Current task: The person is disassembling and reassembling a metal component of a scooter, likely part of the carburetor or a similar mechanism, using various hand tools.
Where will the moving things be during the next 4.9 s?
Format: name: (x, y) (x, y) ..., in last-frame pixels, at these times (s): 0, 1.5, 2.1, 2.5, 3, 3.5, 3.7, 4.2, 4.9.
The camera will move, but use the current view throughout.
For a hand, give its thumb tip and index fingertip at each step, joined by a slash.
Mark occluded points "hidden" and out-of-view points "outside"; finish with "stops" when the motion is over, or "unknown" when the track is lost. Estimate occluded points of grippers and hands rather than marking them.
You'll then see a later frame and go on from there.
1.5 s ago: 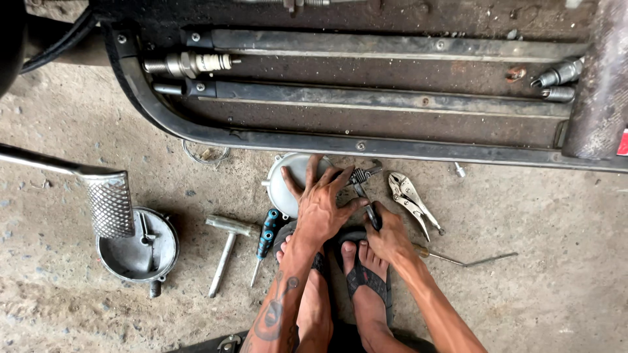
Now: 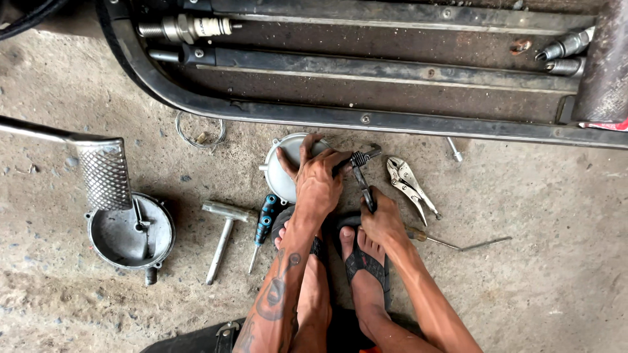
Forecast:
black-handled pliers: (367, 196) (363, 204) (364, 198) (362, 199) (367, 202) (365, 210) (367, 204) stops
left hand: (352, 166)/(351, 157) (352, 168)/(355, 156) (353, 169)/(355, 157) (365, 182)/(353, 156) (367, 186)/(355, 154) (364, 185)/(356, 154) (365, 184)/(354, 153) stops
right hand: (360, 205)/(361, 203) (361, 218)/(372, 188) (352, 210)/(348, 206) (359, 216)/(352, 215) (362, 211)/(357, 207) (359, 219)/(360, 229) (360, 212)/(359, 230) (357, 226)/(346, 207) (365, 223)/(349, 203)

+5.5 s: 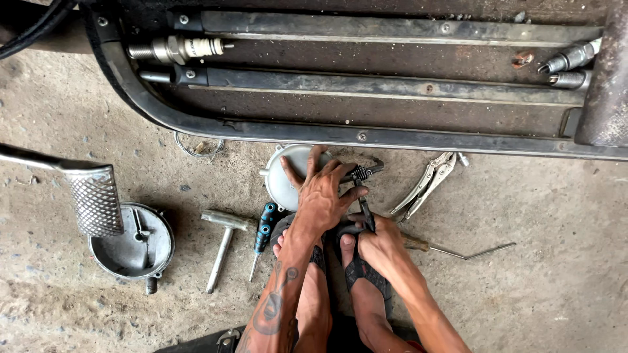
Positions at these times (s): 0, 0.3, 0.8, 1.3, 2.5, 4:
black-handled pliers: (367, 215) (366, 214) (372, 217) (370, 213) (380, 224) (380, 224)
left hand: (370, 189)/(355, 167) (369, 189)/(354, 167) (369, 192)/(354, 160) (361, 189)/(351, 165) (352, 188)/(349, 173) (265, 196)/(257, 176)
right hand: (368, 236)/(345, 220) (363, 230)/(347, 221) (363, 236)/(353, 222) (365, 230)/(375, 224) (374, 166)/(381, 180) (361, 190)/(359, 194)

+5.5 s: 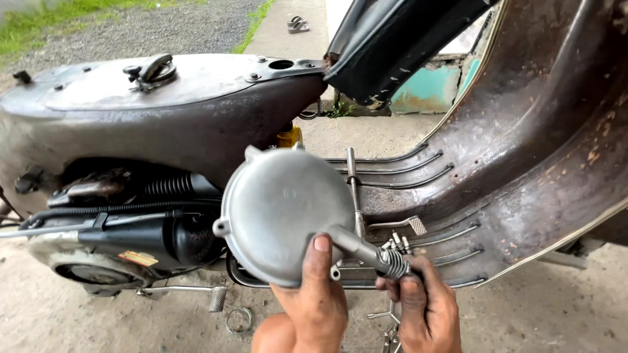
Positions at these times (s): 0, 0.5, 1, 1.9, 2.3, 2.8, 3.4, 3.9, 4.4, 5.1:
round silver clutch cover with spring lever: (289, 216) (278, 274) (271, 286) (224, 271) (227, 268) (235, 263) (259, 258) (266, 261) (242, 254) (257, 253)
right hand: (411, 282)/(393, 269) (417, 289)/(392, 295) (413, 320)/(384, 310) (355, 297)/(338, 310) (363, 301)/(342, 316) (350, 302)/(336, 271) (339, 334)/(324, 303) (332, 349)/(306, 333) (334, 319)/(316, 313) (329, 327)/(333, 299)

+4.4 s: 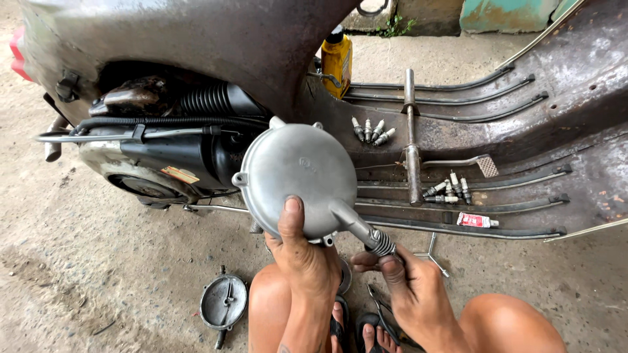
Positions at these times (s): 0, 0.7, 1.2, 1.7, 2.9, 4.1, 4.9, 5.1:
round silver clutch cover with spring lever: (298, 180) (313, 182) (358, 186) (342, 192) (321, 195) (354, 196) (344, 191) (342, 190)
left hand: (290, 206)/(278, 183) (307, 217)/(294, 186) (348, 231)/(336, 186) (338, 233)/(325, 203) (336, 238)/(312, 211) (342, 237)/(332, 194) (320, 222)/(321, 184) (318, 223)/(318, 183)
right hand: (384, 261)/(359, 254) (375, 267)/(380, 244) (358, 306)/(366, 317) (357, 284)/(383, 297) (372, 249)/(391, 263) (388, 297)/(366, 286) (381, 304)/(357, 286) (387, 301)/(352, 277)

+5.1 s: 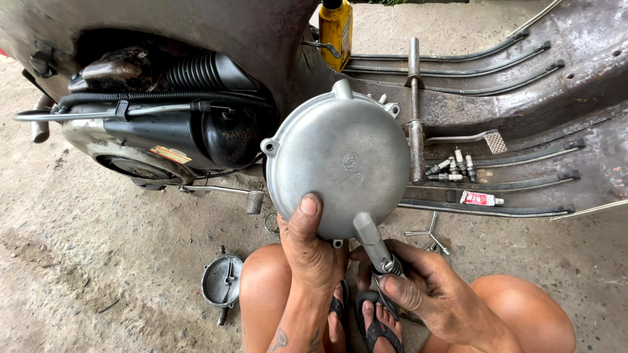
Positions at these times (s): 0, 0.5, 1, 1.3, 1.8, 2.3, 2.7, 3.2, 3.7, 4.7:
round silver clutch cover with spring lever: (339, 166) (348, 160) (349, 162) (339, 181) (285, 205) (292, 222) (299, 204) (289, 230) (279, 235) (261, 251)
left hand: (312, 202)/(314, 159) (322, 196)/(329, 165) (329, 190)/(337, 168) (310, 196)/(358, 189) (316, 206)/(327, 183) (275, 209)/(322, 186) (323, 220)/(359, 194) (308, 199)/(327, 185) (225, 218)/(335, 182) (307, 210)/(314, 216)
right hand: (387, 284)/(350, 258) (392, 277)/(360, 262) (391, 267)/(376, 254) (423, 270)/(384, 266) (381, 243)/(397, 215) (403, 211)/(391, 218) (390, 211)/(378, 218) (429, 210)/(406, 216) (426, 233)/(417, 223) (415, 219)/(377, 206)

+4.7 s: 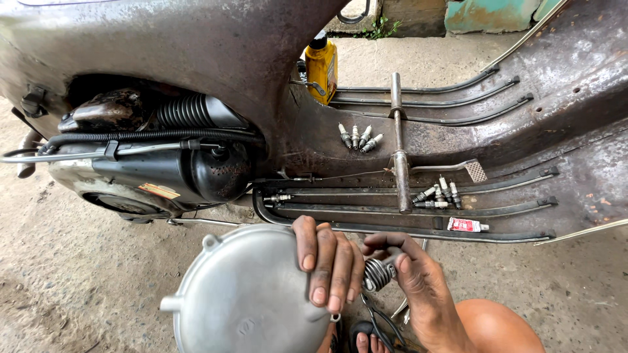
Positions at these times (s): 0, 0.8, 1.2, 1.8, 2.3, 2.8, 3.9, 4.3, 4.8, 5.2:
round silver clutch cover with spring lever: (253, 299) (243, 284) (248, 280) (255, 273) (260, 268) (255, 271) (255, 267) (263, 255) (285, 204) (342, 190)
left hand: (298, 258)/(306, 265) (204, 277)/(289, 252) (236, 250)/(292, 243) (265, 221)/(301, 222) (269, 225)/(303, 230) (263, 227)/(300, 231) (251, 231)/(301, 227) (264, 225)/(306, 219) (281, 217)/(292, 209) (301, 219)/(294, 196)
right hand: (404, 260)/(368, 243) (400, 276)/(372, 273) (398, 271)/(373, 272) (395, 250)/(395, 288) (395, 248)/(394, 287) (394, 253)/(395, 293) (390, 256)/(373, 286) (389, 245)/(380, 287) (369, 242)/(364, 285) (365, 252)/(371, 298)

